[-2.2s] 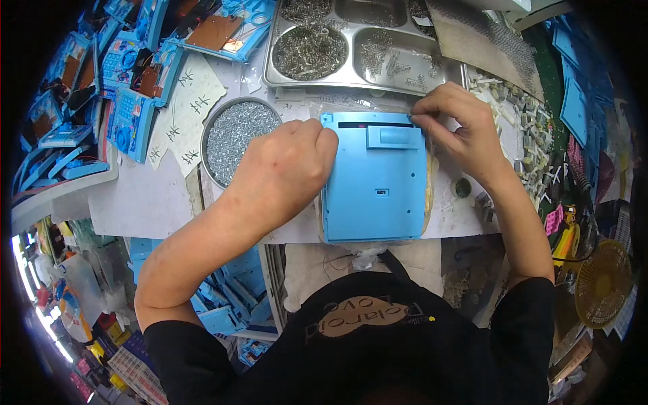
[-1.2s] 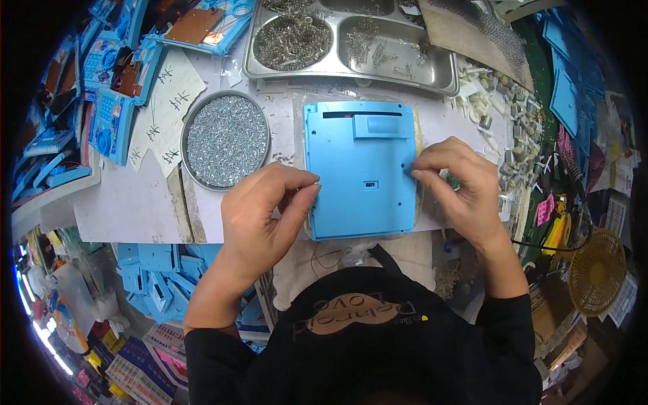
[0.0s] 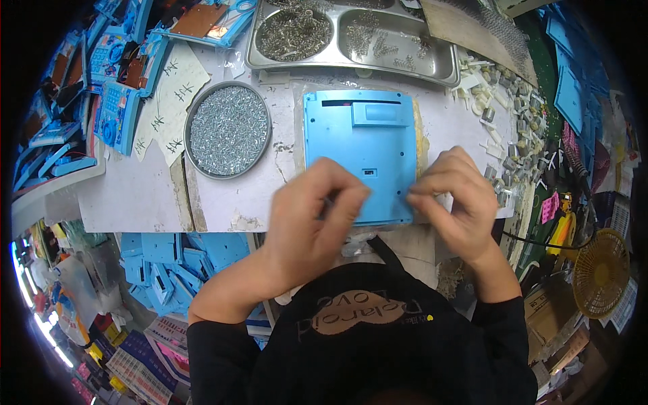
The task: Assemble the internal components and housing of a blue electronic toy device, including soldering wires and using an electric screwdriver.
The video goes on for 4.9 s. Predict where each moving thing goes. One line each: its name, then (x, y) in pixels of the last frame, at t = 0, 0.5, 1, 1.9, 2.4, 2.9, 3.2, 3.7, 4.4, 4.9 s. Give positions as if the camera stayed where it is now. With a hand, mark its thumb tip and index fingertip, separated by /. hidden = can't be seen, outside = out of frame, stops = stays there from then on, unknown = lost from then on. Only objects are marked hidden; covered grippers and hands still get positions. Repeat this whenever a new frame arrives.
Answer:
gray electric screwdriver: hidden hidden outside (460, 160) (551, 220) (534, 287) (512, 308) (525, 266) (521, 68) (525, 158)
small silver screw: (369, 189) (329, 216) hidden hidden hidden hidden hidden hidden hidden hidden
left hand: (364, 192)/(357, 200) (329, 219)/(323, 214) (360, 195)/(360, 182) (256, 138)/(239, 120) (212, 112)/(206, 114) (347, 192)/(334, 188) (364, 194)/(356, 190) (365, 200)/(356, 193) (365, 204)/(367, 188) (368, 200)/(361, 190)
right hand: (405, 204)/(414, 194) (429, 170)/(432, 145) unknown

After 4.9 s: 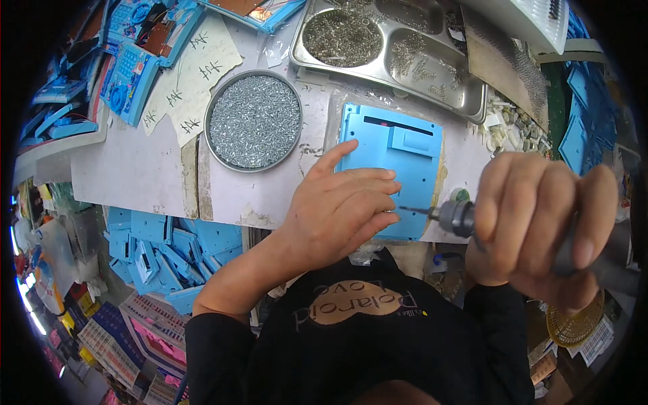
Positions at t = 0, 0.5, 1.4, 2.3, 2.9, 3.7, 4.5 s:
gray electric screwdriver: (547, 238) (532, 235) (515, 185) (512, 198) (515, 206) (469, 66) (489, 207)
left hand: (389, 218)/(386, 209) (379, 219)/(372, 207) (358, 226)/(349, 219) (359, 218)/(345, 203) (357, 215)/(354, 207) (360, 205)/(354, 203) (355, 192)/(350, 182)
right hand: (571, 314)/(585, 242) (545, 304)/(539, 230) (542, 223)/(496, 144) (591, 265)/(579, 183) (574, 243)/(541, 171) (362, 51)/(388, 64) (540, 275)/(501, 168)

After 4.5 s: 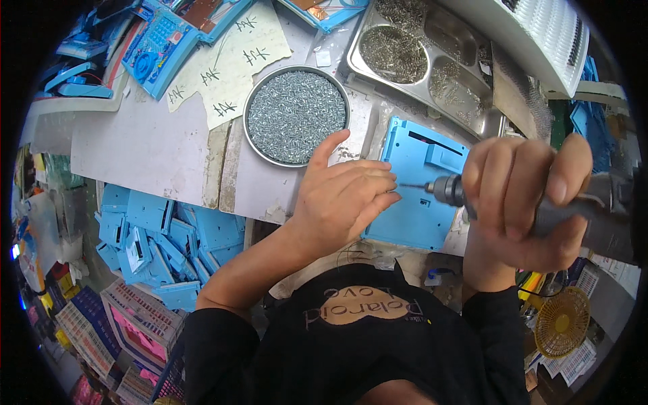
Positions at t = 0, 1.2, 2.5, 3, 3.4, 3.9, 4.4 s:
blue toy housing with closed back cover: (420, 185) (420, 185) (420, 185) (420, 185) (420, 185) (430, 202) (135, 259)
gray electric screwdriver: (547, 208) (511, 247) (472, 337) (552, 246) (552, 240) (563, 258) (551, 190)
left hand: (390, 198)/(391, 188) (301, 114)/(293, 110) (370, 227)/(390, 206) (409, 214)/(428, 198) (402, 215)/(421, 199) (424, 180)/(435, 152) (137, 270)/(145, 281)
right hand: (574, 246)/(554, 185) (386, 259)/(415, 226) (363, 304)/(387, 293) (545, 235)/(545, 214) (536, 216)/(535, 219) (580, 287)/(587, 267) (584, 207)/(582, 192)

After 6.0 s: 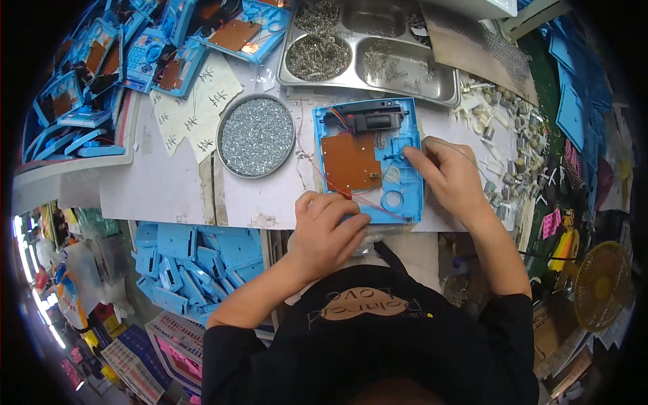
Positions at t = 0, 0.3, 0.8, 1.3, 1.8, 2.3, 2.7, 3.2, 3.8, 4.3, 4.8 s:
left hand: (357, 229)/(362, 214) (356, 227)/(359, 217) (350, 225)/(353, 199) (376, 255)/(396, 232) (321, 229)/(325, 215) (331, 258)/(330, 254) (336, 231)/(332, 219) (329, 237)/(330, 225) (331, 233)/(333, 220) (328, 233)/(329, 220) (319, 224)/(323, 205)
right hand: (409, 151)/(420, 163) (404, 145)/(427, 140) (413, 161)/(428, 156) (396, 285)/(389, 278) (382, 227)/(368, 198) (343, 230)/(346, 217) (352, 230)/(352, 213) outside (404, 204)/(401, 197) (394, 215)/(393, 203) (495, 128)/(492, 119)

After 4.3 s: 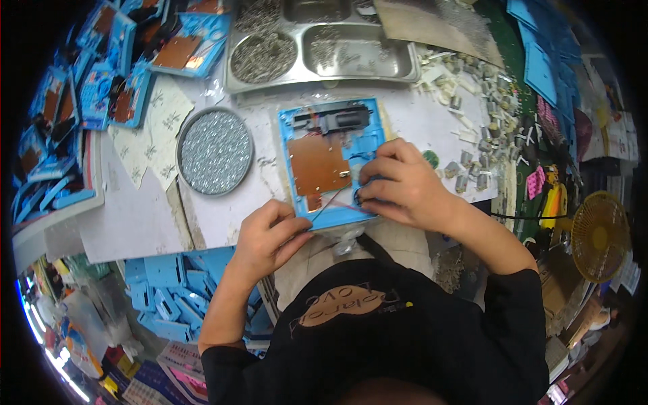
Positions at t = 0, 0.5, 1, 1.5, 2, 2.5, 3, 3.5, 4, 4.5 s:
white plastic plunger button: hidden hidden (459, 105) (441, 114) (412, 128) (430, 118) (441, 113) (379, 23) (363, 9) (398, 13)
left hand: (307, 236)/(306, 223) (294, 230)/(295, 211) (355, 68)/(352, 62) (350, 44)/(345, 37) (351, 51)/(345, 45) (373, 58)/(372, 52) (382, 59)/(372, 55) (350, 22)/(345, 20) (340, 22)/(339, 14) (359, 8)/(363, 17)
right hand: (371, 205)/(368, 193) (463, 97)/(457, 88) (468, 112)/(469, 107) (443, 121)/(443, 115) (423, 134)/(418, 119) (440, 129)/(428, 110) (446, 121)/(440, 106) (361, 25)/(365, 27) (353, 21)/(351, 19) (361, 10)/(364, 12)

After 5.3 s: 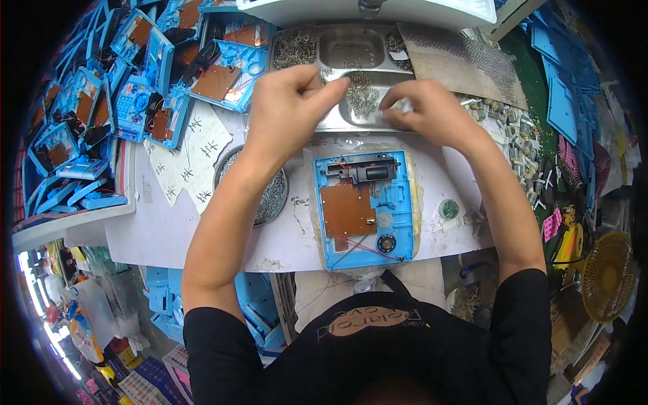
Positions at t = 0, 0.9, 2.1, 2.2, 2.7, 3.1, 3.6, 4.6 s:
white plastic plunger button: (402, 105) (420, 217) (463, 244) (467, 238) (411, 221) (449, 204) (419, 221) (455, 208)
small metal coil spring: (349, 77) (390, 238) (450, 240) (453, 234) (390, 219) (427, 197) (397, 218) (434, 199)
left hand: (341, 84)/(304, 107) (376, 234)/(387, 247) (392, 231)/(388, 226) (397, 227)/(390, 224) (360, 251)/(366, 243) (385, 238)/(395, 230) (364, 240)/(368, 231) (389, 244)/(391, 240)
right hand: (391, 111)/(392, 108) (377, 216)/(392, 210) (471, 253)/(454, 234) (472, 247)/(457, 228) (425, 230)/(424, 213) (454, 215)/(458, 197) (427, 232)/(430, 212) (461, 220)/(466, 202)

